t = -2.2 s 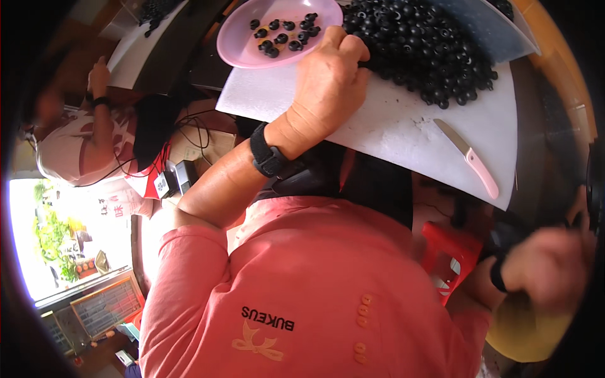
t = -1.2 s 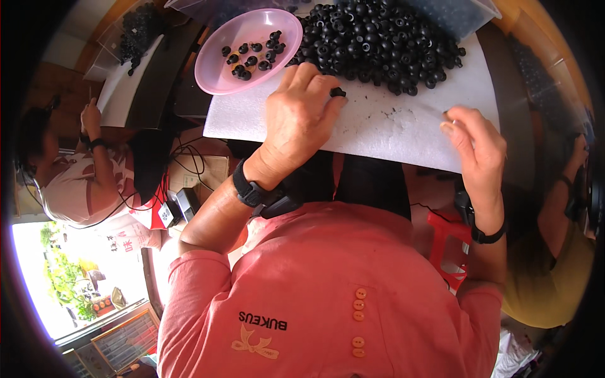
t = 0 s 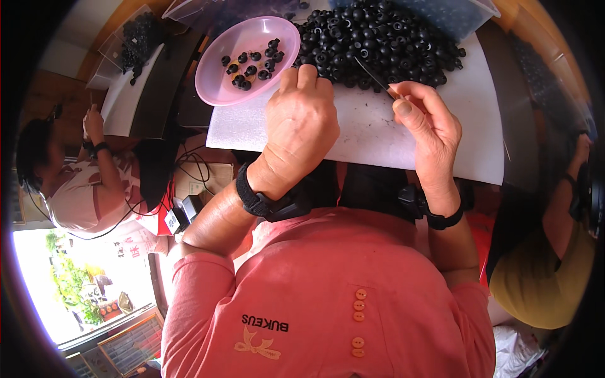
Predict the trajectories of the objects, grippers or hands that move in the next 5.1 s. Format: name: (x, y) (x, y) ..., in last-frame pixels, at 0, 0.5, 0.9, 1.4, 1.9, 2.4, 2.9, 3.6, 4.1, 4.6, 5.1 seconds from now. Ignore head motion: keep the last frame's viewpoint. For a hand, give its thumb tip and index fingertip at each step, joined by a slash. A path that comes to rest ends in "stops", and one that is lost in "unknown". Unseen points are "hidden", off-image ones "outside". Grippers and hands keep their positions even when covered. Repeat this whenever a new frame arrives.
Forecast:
small pink-handled knife: (391, 93) (390, 103) (381, 114) (379, 115) (374, 116) (377, 115) (373, 110) (378, 112) (405, 97) (407, 100) (399, 93)
small black rounded cap: (331, 96) (331, 93) (357, 98) (371, 104) (367, 104) (367, 105) (365, 102) hidden hidden hidden hidden
small black rounded cap: hidden hidden hidden hidden hidden hidden hidden hidden hidden (328, 81) (333, 102)
left hand: (322, 99)/(322, 94) (327, 98)/(326, 90) (345, 107)/(356, 102) (359, 104)/(372, 105) (357, 104)/(369, 105) (358, 106)/(369, 108) (357, 102)/(369, 104) (363, 105)/(374, 107) (286, 67)/(284, 49) (323, 89)/(334, 74) (331, 110)/(324, 100)
right hand: (393, 102)/(394, 88) (392, 110)/(394, 93) (380, 123)/(390, 98) (373, 125)/(385, 102) (371, 124)/(380, 102) (370, 124)/(380, 105) (370, 118)/(376, 100) (375, 121)/(382, 96) (405, 111)/(409, 91) (407, 112)/(409, 91) (400, 108)/(405, 91)

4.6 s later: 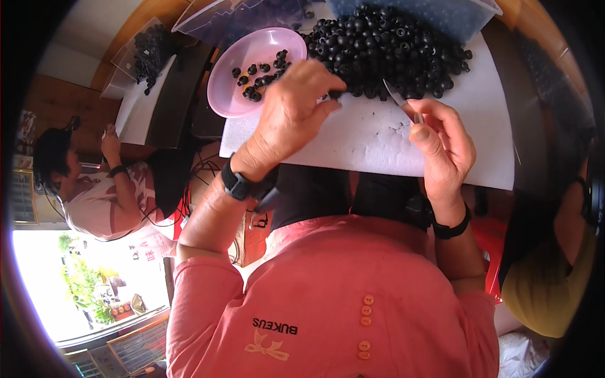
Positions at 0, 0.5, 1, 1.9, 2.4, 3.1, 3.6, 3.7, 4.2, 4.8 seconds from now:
small pink-handled knife: (412, 112) (405, 105) (385, 119) (383, 122) (382, 123) (378, 116) (392, 118) (387, 125) (382, 124) (382, 125)
small black rounded cap: (335, 94) (341, 115) (324, 113) hidden hidden (324, 116) (343, 111) (349, 107) (367, 112) (371, 114)
left hand: (331, 102)/(341, 87) (340, 122)/(332, 113) (325, 114)/(322, 109) (327, 119)/(337, 105) (323, 123)/(328, 115) (328, 125)/(324, 115) (342, 116)/(340, 109) (341, 113)/(348, 112) (354, 115)/(368, 111) (358, 117)/(371, 111)
right hand: (412, 125)/(415, 103) (406, 121)/(411, 102) (383, 131)/(396, 109) (378, 133)/(392, 113) (375, 136)/(393, 118) (384, 131)/(391, 114) (390, 129)/(400, 113) (385, 134)/(394, 115) (377, 133)/(387, 113) (378, 131)/(387, 114)

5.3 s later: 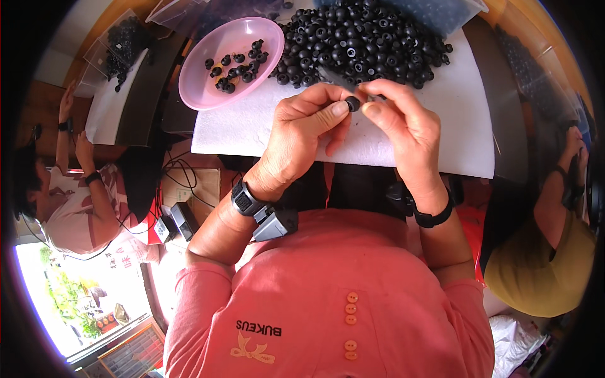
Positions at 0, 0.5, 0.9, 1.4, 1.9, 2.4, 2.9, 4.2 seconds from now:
small pink-handled knife: (363, 95) (407, 89) (410, 92) (402, 93) (396, 96) (368, 111) (364, 117) (364, 108)
small black rounded cap: (352, 104) (241, 57) hidden hidden hidden hidden hidden hidden
small black rounded cap: hidden hidden hidden (339, 97) (346, 93) (355, 101) (352, 102) hidden
left hand: (343, 104)/(354, 102) (245, 66)/(249, 55) (327, 88)/(334, 74) (335, 105)/(337, 92) (342, 100)/(344, 89) (342, 105)/(356, 99) (341, 105)/(354, 99) (344, 102)/(359, 103)
right hand: (372, 102)/(370, 85) (410, 103)/(409, 84) (413, 107)/(413, 88) (406, 106)/(408, 91) (396, 109)/(398, 92) (365, 118)/(374, 98) (361, 123)/(370, 104) (367, 117)/(374, 93)

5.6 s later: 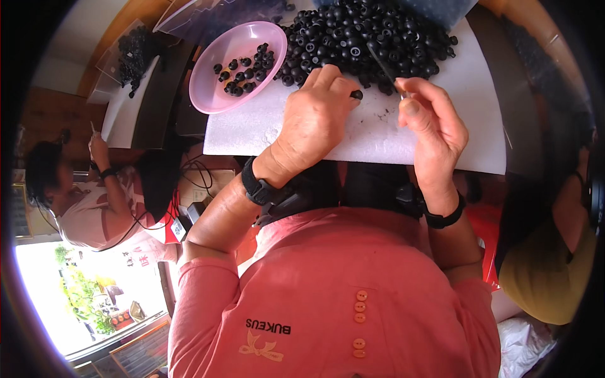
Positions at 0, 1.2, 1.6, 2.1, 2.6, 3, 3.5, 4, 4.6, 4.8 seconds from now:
small pink-handled knife: (398, 89) (370, 107) (369, 106) (369, 104) (366, 105) (371, 79) (372, 111) (373, 111) (381, 96) (397, 84)
small black rounded cap: (356, 94) (360, 93) (358, 93) (359, 94) (358, 95) (353, 98) (360, 99) (361, 100) (381, 129) (370, 113)
left hand: (350, 101)/(355, 87) (345, 96)/(362, 84) (345, 94)/(359, 90) (343, 95)/(360, 99) (342, 95)/(358, 99) (343, 94)/(356, 102) (345, 99)/(355, 108) (346, 99)/(358, 111) (376, 121)/(385, 118) (354, 109)/(360, 103)
right hand: (399, 101)/(402, 83) (369, 116)/(374, 94) (369, 115)/(374, 93) (370, 113)/(375, 91) (368, 114)/(371, 90) (379, 99)/(381, 75) (370, 121)/(385, 92) (372, 116)/(387, 91) (381, 105)/(388, 85) (391, 102)/(400, 83)

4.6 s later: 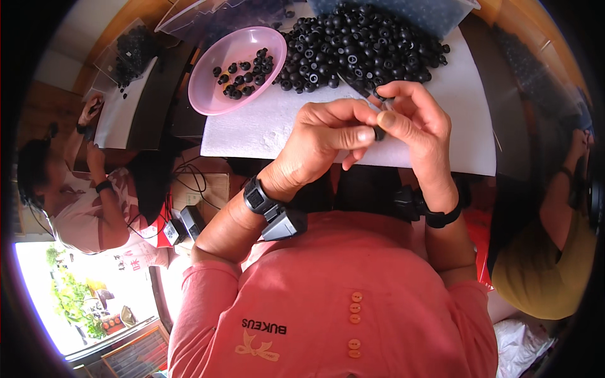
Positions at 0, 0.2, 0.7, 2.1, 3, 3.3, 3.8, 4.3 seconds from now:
small pink-handled knife: (377, 102) (393, 91) (416, 96) (369, 124) (372, 124) (371, 121) stops
small black rounded cap: (377, 133) (367, 118) hidden hidden hidden hidden hidden hidden
small black rounded cap: hidden hidden hidden (350, 107) (363, 112) stops
left hand: (373, 126)/(381, 124) (351, 115)/(357, 109) (327, 72)/(319, 63) (342, 115)/(353, 104) (351, 111)/(366, 110) (351, 110)/(364, 109) (352, 114)/(362, 114) (348, 113)/(359, 111)
right hand: (377, 111)/(384, 92) (387, 108)/(396, 90) (406, 112)/(411, 91) (367, 131)/(381, 113) (372, 130)/(386, 114) (370, 128)/(384, 114) (368, 128)/(382, 114) (365, 130)/(379, 116)

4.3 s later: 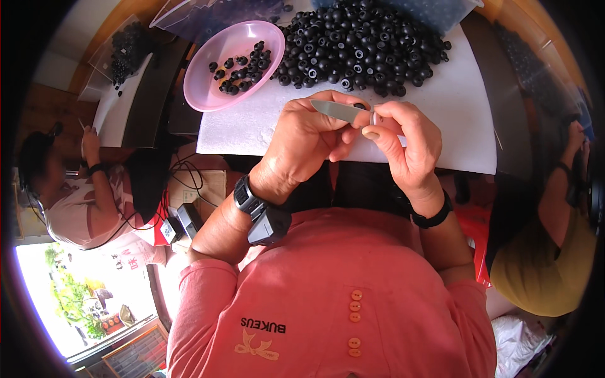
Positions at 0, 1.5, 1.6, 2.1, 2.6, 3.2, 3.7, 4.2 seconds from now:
small pink-handled knife: (368, 117) (375, 101) (375, 102) (372, 108) (362, 132) (375, 102) (364, 123) (427, 91)
left hand: (347, 108)/(358, 106) (348, 100)/(356, 99) (348, 101)/(356, 100) (348, 104)/(356, 110) (346, 103)/(357, 110) (350, 101)/(358, 105) (345, 100)/(357, 107) (283, 72)/(279, 57)
right hand: (365, 125)/(380, 111) (382, 88)/(381, 109) (382, 89)/(381, 108) (378, 99)/(376, 110) (373, 115)/(372, 123) (380, 91)/(378, 110) (373, 110)/(371, 120) (439, 89)/(416, 100)

